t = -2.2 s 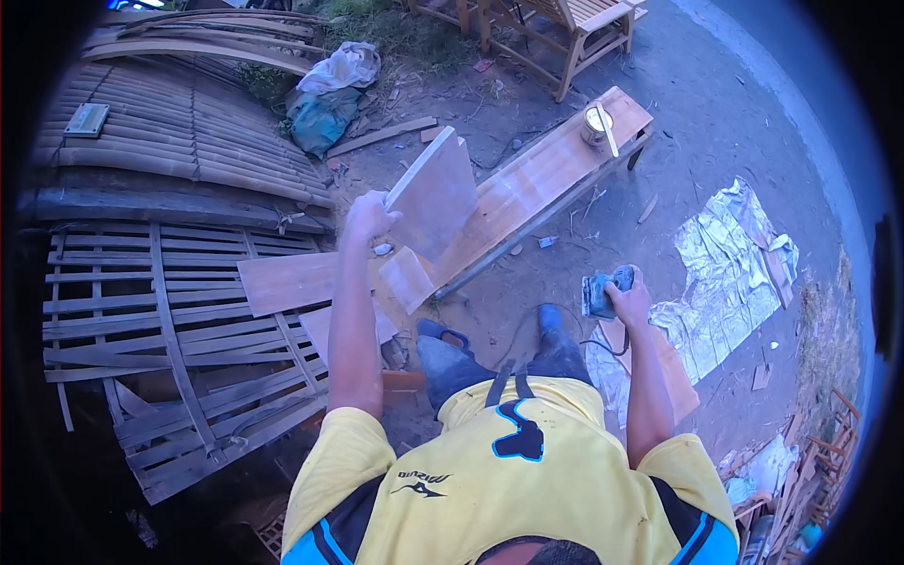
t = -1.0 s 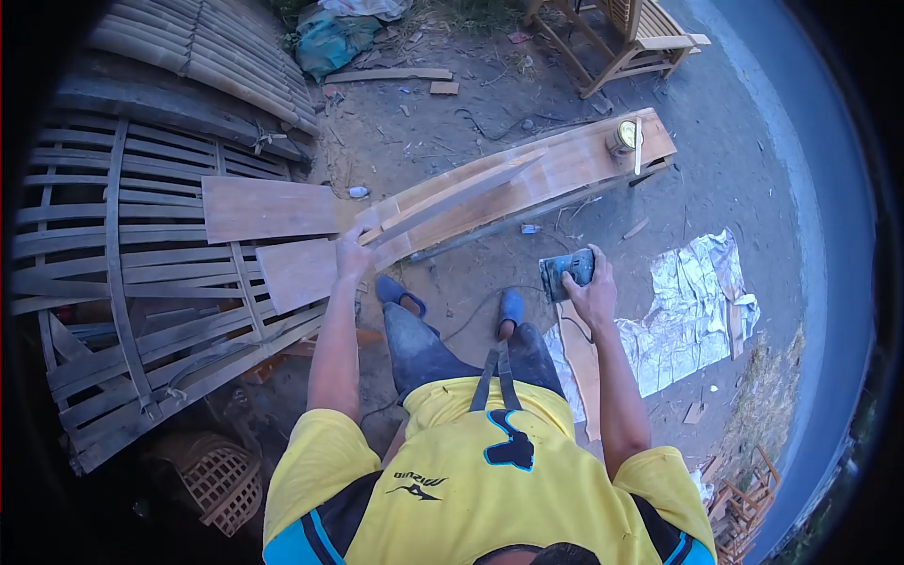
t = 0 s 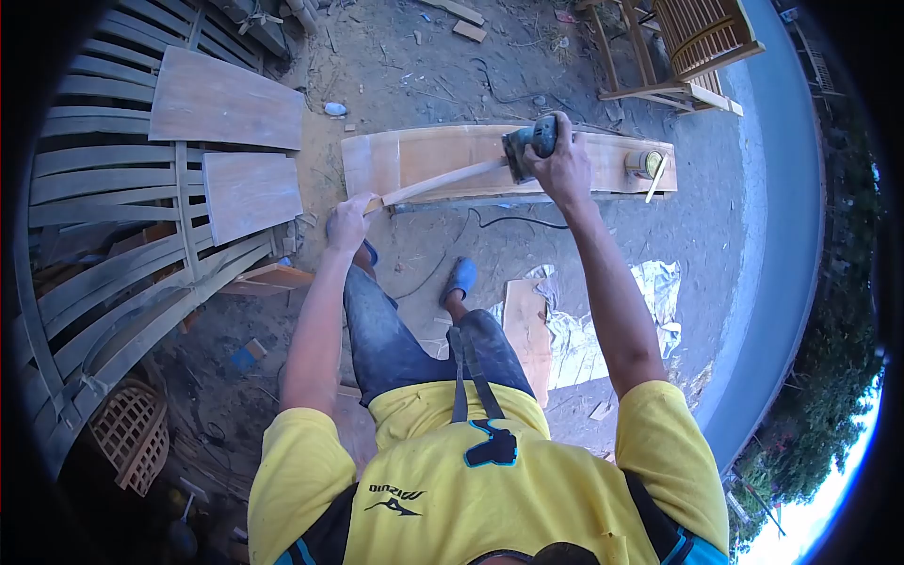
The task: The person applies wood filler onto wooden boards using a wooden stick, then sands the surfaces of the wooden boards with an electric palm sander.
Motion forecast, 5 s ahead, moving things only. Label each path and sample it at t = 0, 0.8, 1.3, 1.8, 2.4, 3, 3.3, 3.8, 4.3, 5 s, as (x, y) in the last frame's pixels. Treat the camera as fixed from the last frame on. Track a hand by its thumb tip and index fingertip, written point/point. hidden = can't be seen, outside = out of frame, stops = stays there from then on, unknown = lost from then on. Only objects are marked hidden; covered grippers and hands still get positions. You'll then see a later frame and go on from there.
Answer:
wide notched wooden board: (466, 174) (478, 173) (481, 173) (494, 163) (509, 161) (479, 173) (518, 155) (474, 170) (501, 158) (497, 163)
teal electric palm sander: (528, 147) (572, 144) (401, 200) (421, 184) (430, 167) (590, 139) (467, 170) (543, 160) (494, 184) (438, 182)
right hand: (529, 147)/(557, 112) (573, 139)/(605, 115) (405, 226)/(406, 170) (419, 203)/(435, 149) (421, 173)/(442, 129) (585, 127)/(613, 103) (464, 185)/(490, 137) (539, 174)/(573, 142) (491, 219)/(503, 178) (438, 206)/(456, 148)

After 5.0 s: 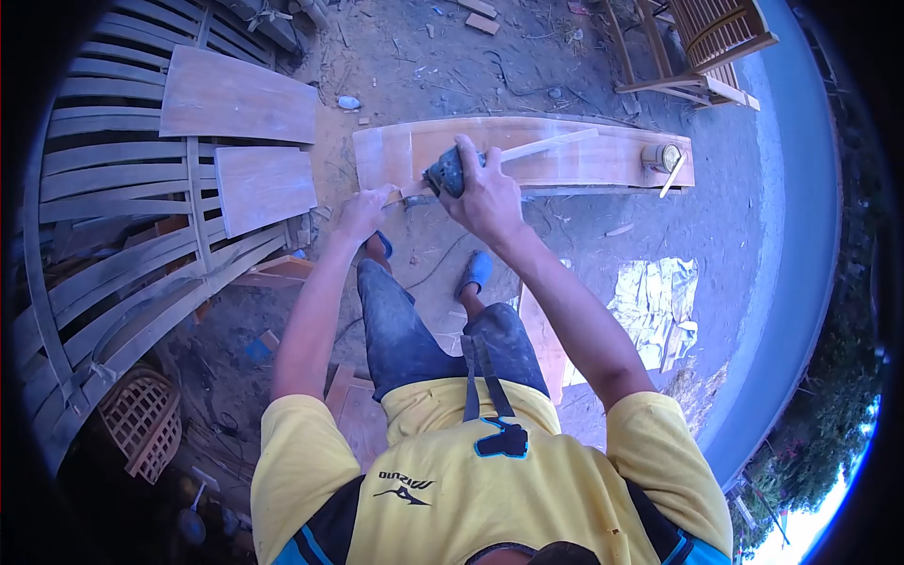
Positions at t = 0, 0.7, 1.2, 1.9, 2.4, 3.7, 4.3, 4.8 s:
wide notched wooden board: (508, 154) (500, 159) (493, 160) (495, 160) (504, 159) (484, 167) (522, 156) (544, 144)
teal electric palm sander: (446, 172) (427, 185) (594, 127) (595, 131) (442, 174) (554, 142) (603, 321) (569, 375)
left hand: (395, 203)/(393, 189) (390, 204)/(396, 188) (403, 201)/(400, 187) (401, 201)/(397, 188) (397, 201)/(395, 186) (404, 202)/(400, 186) (465, 175)/(465, 154) (488, 154)/(494, 141)
right hand: (446, 196)/(464, 138) (424, 216)/(434, 157) (594, 126)/(627, 103) (596, 132)/(627, 107) (434, 207)/(444, 146) (549, 155)/(581, 115) (607, 318)/(632, 315) (566, 368)/(569, 369)

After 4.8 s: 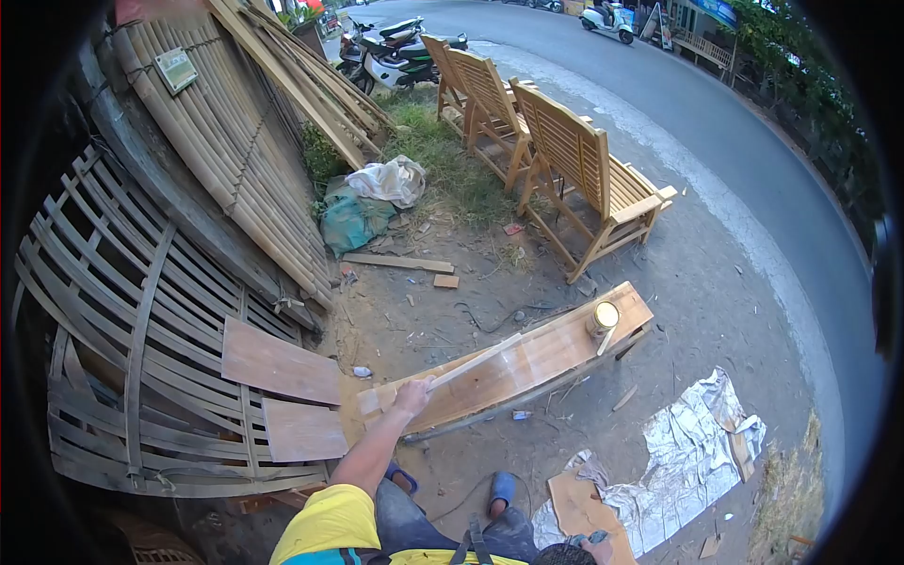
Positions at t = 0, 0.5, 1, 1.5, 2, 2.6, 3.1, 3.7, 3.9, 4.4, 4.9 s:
wide notched wooden board: (469, 369) (460, 382) (464, 383) (444, 381) (429, 381) (438, 379) (445, 377) stops
teal electric palm sander: (588, 541) (579, 499) (534, 464) (487, 370) (460, 355) (503, 352) (492, 360) (512, 368) (491, 376) (511, 371) (439, 405)
left hand: (429, 390)/(433, 380) (437, 408)/(451, 391) (447, 420)/(460, 403) (392, 401)/(373, 393) (394, 401)/(374, 392) unknown
right hand: (578, 535)/(589, 536) (569, 505)/(597, 486) (524, 470)/(554, 450) (484, 373)/(504, 353) (458, 358)/(472, 337) (502, 353)/(516, 333) (492, 366)/(503, 344) (511, 373)/(523, 351) (491, 383)/(504, 360) (508, 376)/(521, 353) (433, 427)/(436, 396)

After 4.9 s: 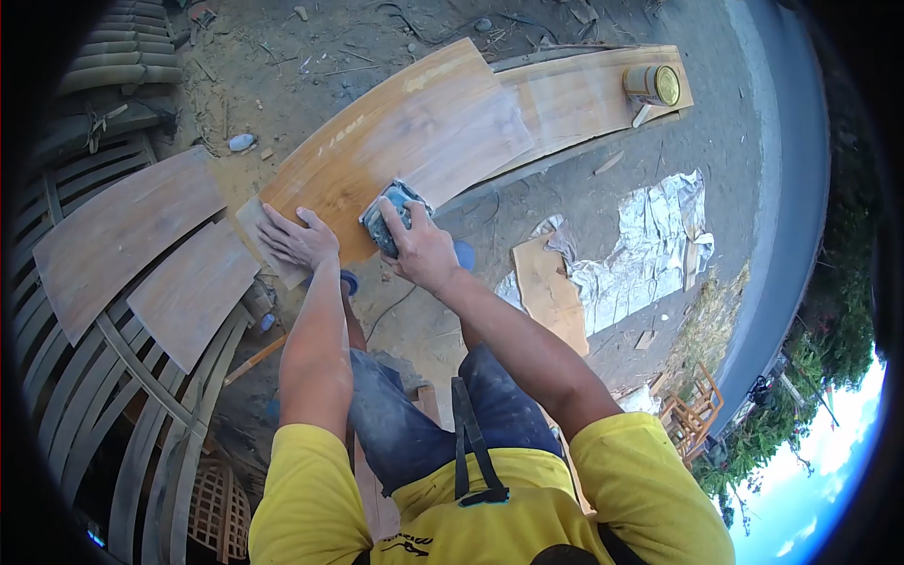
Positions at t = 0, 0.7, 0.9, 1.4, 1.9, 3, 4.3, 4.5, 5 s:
wide notched wooden board: (395, 144) (386, 155) (391, 147) (388, 156) (382, 166) (375, 165) stops
teal electric palm sander: (391, 213) (453, 159) (389, 217) (523, 142) (418, 199) (392, 223) (327, 252) (296, 286) (447, 181)
left hand: (299, 208)/(263, 205) (298, 208)/(262, 206) (300, 207)/(263, 205) (297, 206)/(261, 206) (298, 206)/(260, 206) (464, 391)/(440, 391) (465, 393)/(444, 392) (462, 391)/(441, 390) (458, 390)/(437, 389)
right hand: (387, 257)/(384, 199) (448, 170)/(480, 123) (390, 247)/(397, 187) (519, 148)/(553, 112) (417, 209)/(435, 160) (396, 228)/(388, 185) (325, 262)/(324, 214) (305, 297)/(286, 253) (447, 187)/(467, 139)

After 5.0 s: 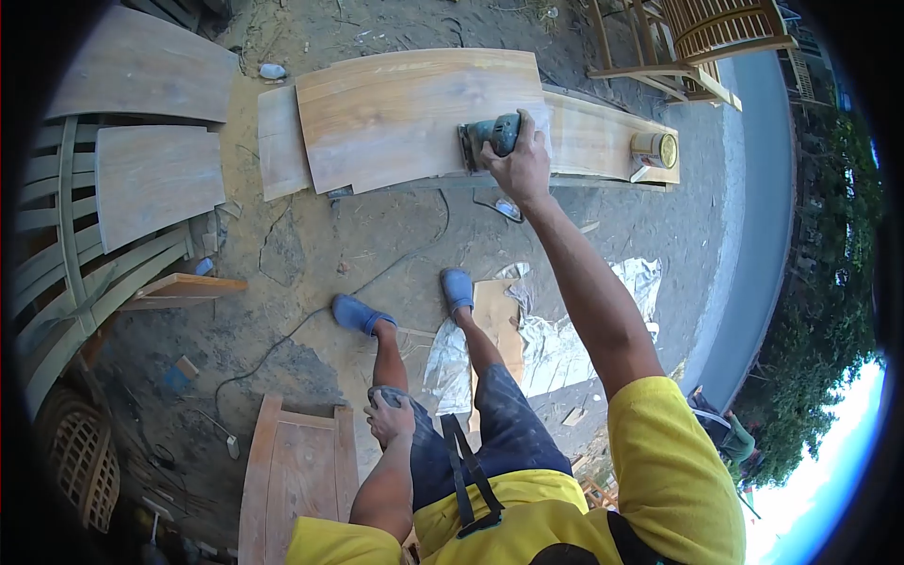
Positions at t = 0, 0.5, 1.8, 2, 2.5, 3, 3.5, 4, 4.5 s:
teal electric palm sander: (489, 140) (494, 139) (400, 178) (367, 188) (523, 127) (298, 146) (348, 146) (307, 184) (282, 162)
right hand: (487, 145)/(522, 110) (489, 140)/(531, 111) (393, 194)/(426, 146) (365, 220)/(381, 156) (524, 125)/(564, 109) (298, 166)/(317, 101) (345, 154)/(362, 98) (324, 195)/(285, 154) (290, 171)/(267, 124)

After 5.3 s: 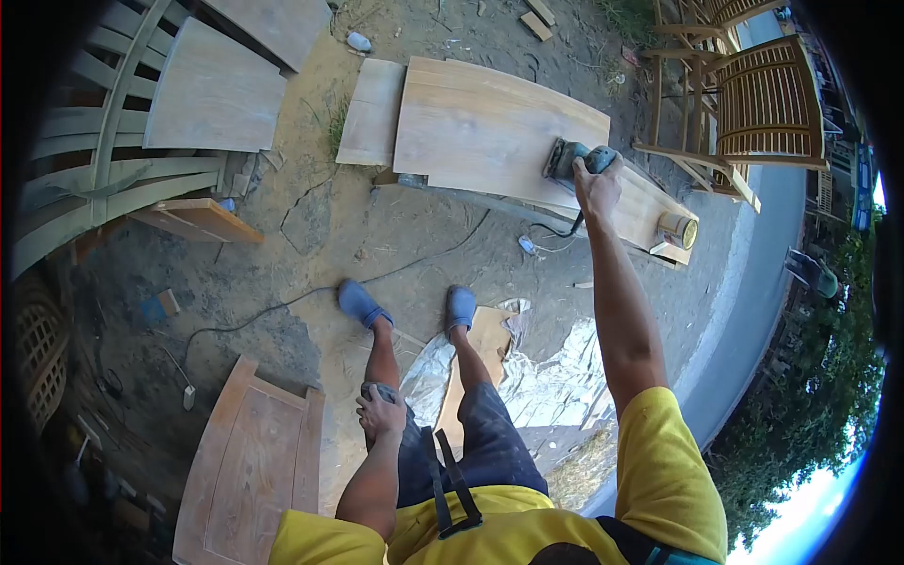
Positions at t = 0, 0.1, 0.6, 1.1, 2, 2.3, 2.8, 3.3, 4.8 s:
teal electric palm sander: (576, 162) (540, 152) (482, 135) (596, 164) (530, 121) (449, 108) (613, 150) (611, 151) (452, 85)
left hand: (395, 397)/(369, 387) (391, 387)/(366, 378) (482, 120)/(467, 89) (600, 172)/(596, 146) (534, 111)/(517, 95) (452, 88)/(429, 78) (616, 161)/(611, 138) (621, 163)/(612, 141) (454, 74)/(437, 57)
right hand: (577, 158)/(614, 153) (537, 149)/(581, 135) (437, 155)/(468, 101) (598, 202)/(601, 198) (624, 189)/(640, 187) (622, 188)/(640, 187) (620, 189)/(640, 188) (624, 188)/(639, 187) (596, 165)/(610, 165)

